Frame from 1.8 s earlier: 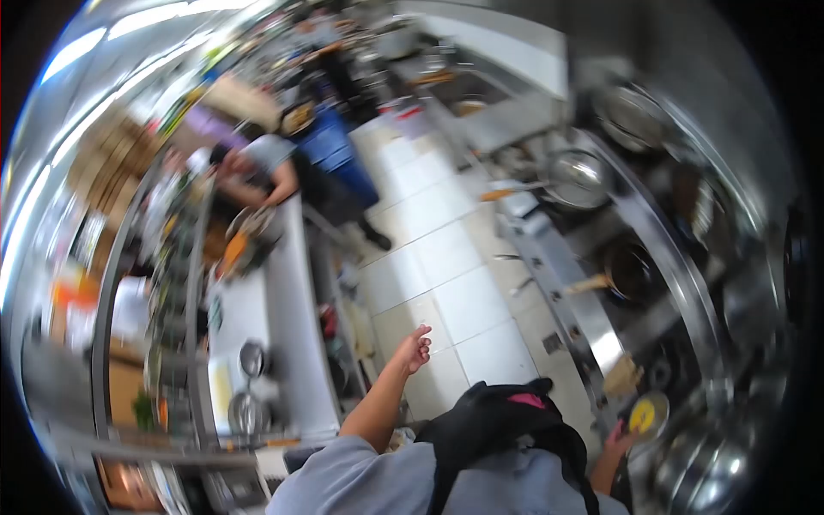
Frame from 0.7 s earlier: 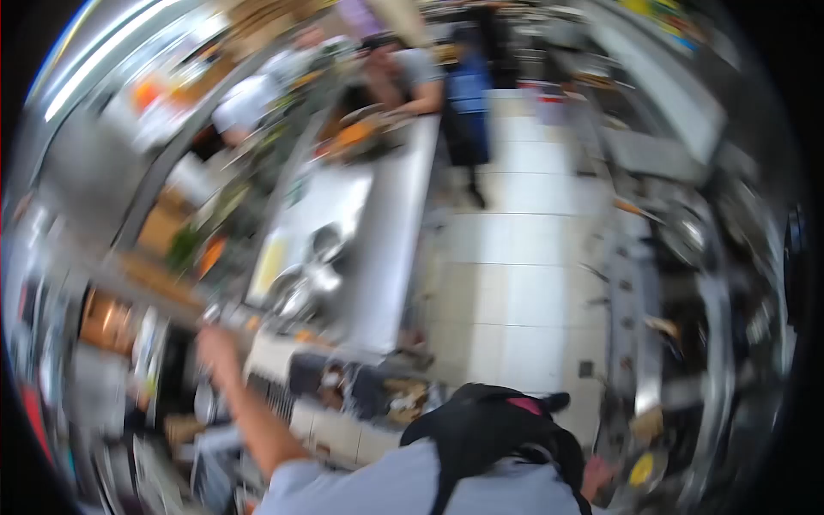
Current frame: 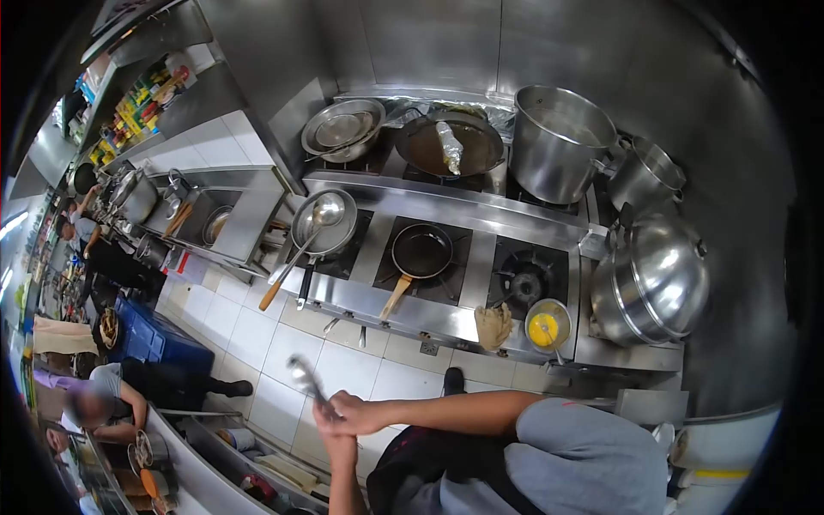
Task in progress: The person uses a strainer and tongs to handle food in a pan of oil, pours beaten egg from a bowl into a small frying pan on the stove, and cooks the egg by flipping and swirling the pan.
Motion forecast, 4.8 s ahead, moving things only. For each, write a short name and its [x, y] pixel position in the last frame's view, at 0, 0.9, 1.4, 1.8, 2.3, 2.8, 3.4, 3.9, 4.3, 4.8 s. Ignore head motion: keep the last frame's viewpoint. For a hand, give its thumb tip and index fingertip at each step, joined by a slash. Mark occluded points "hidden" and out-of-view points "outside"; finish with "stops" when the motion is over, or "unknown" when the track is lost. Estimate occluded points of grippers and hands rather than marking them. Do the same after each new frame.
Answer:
metal tongs: [313, 390] [269, 367] [241, 324] [358, 177] [445, 152] [444, 152] [442, 152] [430, 156] [425, 156] [429, 148]
round mesh strainer: [339, 130] [339, 130] [329, 123] [416, 79] [503, 98] [498, 100] [486, 113] [473, 124] [455, 130] [452, 132]
foil-wrapped food roll: [449, 147] [449, 147] [449, 147] [449, 147] [449, 147] [452, 143] [443, 155] [438, 155] [434, 165] [435, 163]
left hand: [349, 418]/[323, 399] [280, 363]/[284, 373] [255, 322]/[260, 331] [349, 197]/[339, 182] [451, 157]/[435, 161] [465, 163]/[457, 158] [440, 157]/[430, 160] [423, 158]/[416, 166] [417, 157]/[411, 166] [421, 148]/[410, 151]
right hand: [326, 423]/[331, 406] [302, 157]/[299, 174] [334, 141]/[334, 147] [438, 128]/[435, 137] [528, 164]/[521, 173] [524, 163]/[517, 174] [508, 162]/[502, 172] [491, 164]/[487, 168] [478, 159]/[475, 163] [474, 161]/[470, 165]

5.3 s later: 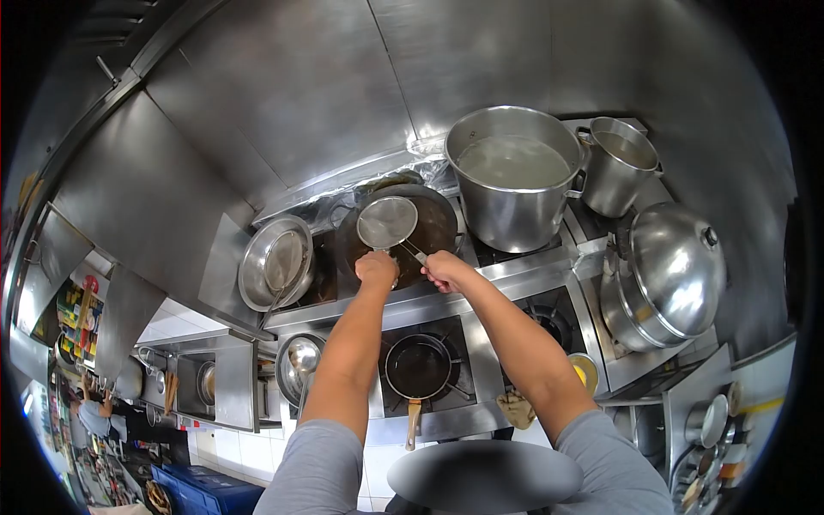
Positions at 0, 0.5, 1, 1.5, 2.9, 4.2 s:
metal tongs: [380, 257] [388, 248] [380, 256] [394, 264] [390, 268] [340, 253]
round mesh strainer: [388, 223] [395, 209] [397, 219] [398, 220] [407, 224] [401, 231]
left hand: [389, 268]/[381, 265] [388, 262]/[373, 261] [381, 269]/[364, 269] [390, 278]/[377, 278] [383, 276]/[365, 277] [343, 279]/[344, 295]
right hand: [426, 262]/[424, 272] [439, 259]/[437, 265] [442, 266]/[441, 273] [440, 267]/[438, 274] [449, 280]/[449, 290] [499, 335]/[497, 342]

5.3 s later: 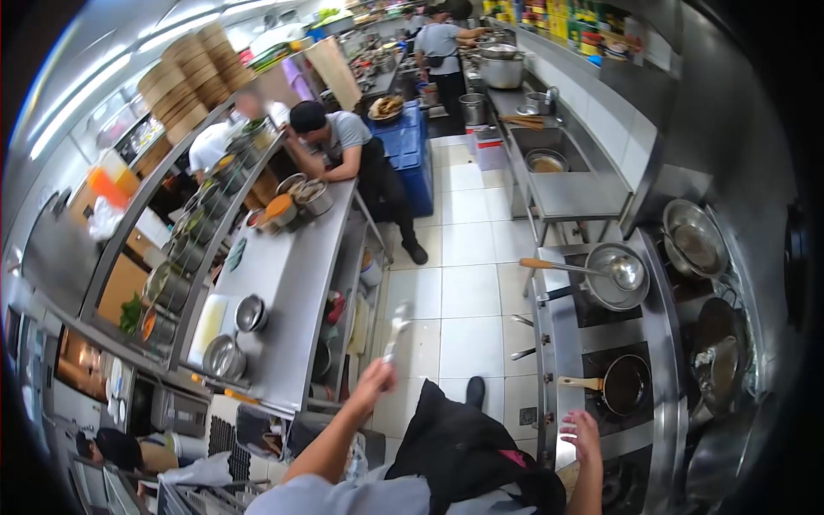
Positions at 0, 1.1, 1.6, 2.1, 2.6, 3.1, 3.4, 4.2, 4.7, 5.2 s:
metal tongs: [395, 336] [140, 403] [174, 401] hidden hidden hidden hidden hidden hidden hidden
small black frying pan with wooden handle: [624, 385] [624, 385] [624, 385] [624, 385] [624, 385] [624, 385] [624, 385] [625, 380] [629, 382] [633, 370]
steel bowl of beaten egg: outside outside outside outside outside outside outside [607, 506] [619, 484] [626, 476]
metal fork: outside outside outside outside outside hidden hidden hidden [609, 492] [620, 486]
left hand: [389, 364]/[394, 370] [143, 390]/[147, 386] [172, 401]/[175, 393] [318, 387]/[329, 388] [473, 377]/[471, 379] [541, 376]/[543, 376] [578, 366]/[574, 354] [590, 383]/[577, 386] [590, 383]/[575, 387] [594, 380]/[580, 380]

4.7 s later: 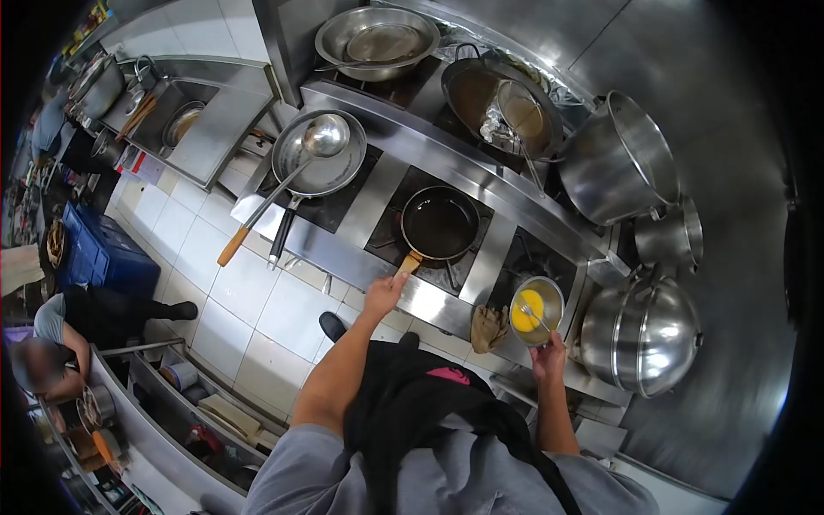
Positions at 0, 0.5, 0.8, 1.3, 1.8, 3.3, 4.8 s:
steel bowl of beaten egg: [537, 309] [536, 300] [512, 266] [472, 225] [466, 216] [463, 205] [478, 217]
metal fork: [537, 321] [540, 311] [521, 276] [488, 231] [485, 222] [481, 210] [490, 225]
right hand: [554, 332]/[552, 332] [557, 322]/[556, 321] [539, 283]/[539, 287] [499, 233]/[501, 238] [491, 220]/[494, 224] [488, 208]/[493, 211] [505, 228]/[508, 231]

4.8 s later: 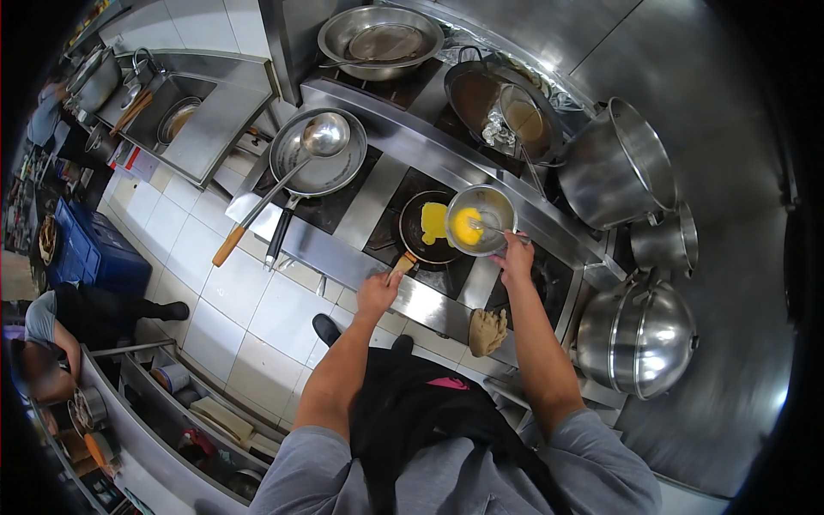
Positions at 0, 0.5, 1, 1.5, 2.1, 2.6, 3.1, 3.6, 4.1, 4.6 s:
steel bowl of beaten egg: [480, 220] [477, 221] [484, 224] [501, 238] [527, 276] [536, 295] stops
metal fork: [492, 228] hidden hidden hidden [527, 285] [536, 305] stops
right hand: [508, 231]/[510, 234] [506, 232]/[508, 231] [511, 242]/[503, 238] [524, 262]/[513, 258] [548, 298]/[542, 297] [553, 318]/[549, 318] stops

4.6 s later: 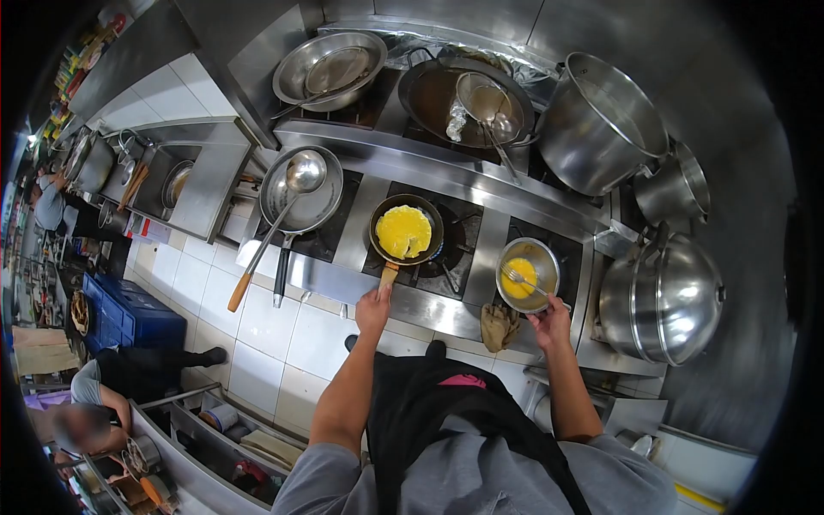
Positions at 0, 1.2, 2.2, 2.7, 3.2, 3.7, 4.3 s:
small black frying pan with wooden handle: [407, 230] [416, 233] [442, 243] [435, 231] [434, 229] [443, 226] [451, 245]
steel bowl of beaten egg: [528, 274] [531, 279] [522, 306] [542, 310] stops
metal fork: [530, 285] hidden hidden [547, 321] stops
left hand: [389, 286]/[381, 300] [409, 284]/[409, 278] [436, 286]/[434, 276] [411, 284]/[398, 298] [414, 283]/[402, 297] [414, 285]/[409, 302] [418, 297]/[413, 315]
right hand: [551, 295]/[550, 296] [540, 309]/[546, 299] [520, 337]/[529, 322] [563, 333]/[561, 332] [567, 322]/[565, 323] stops

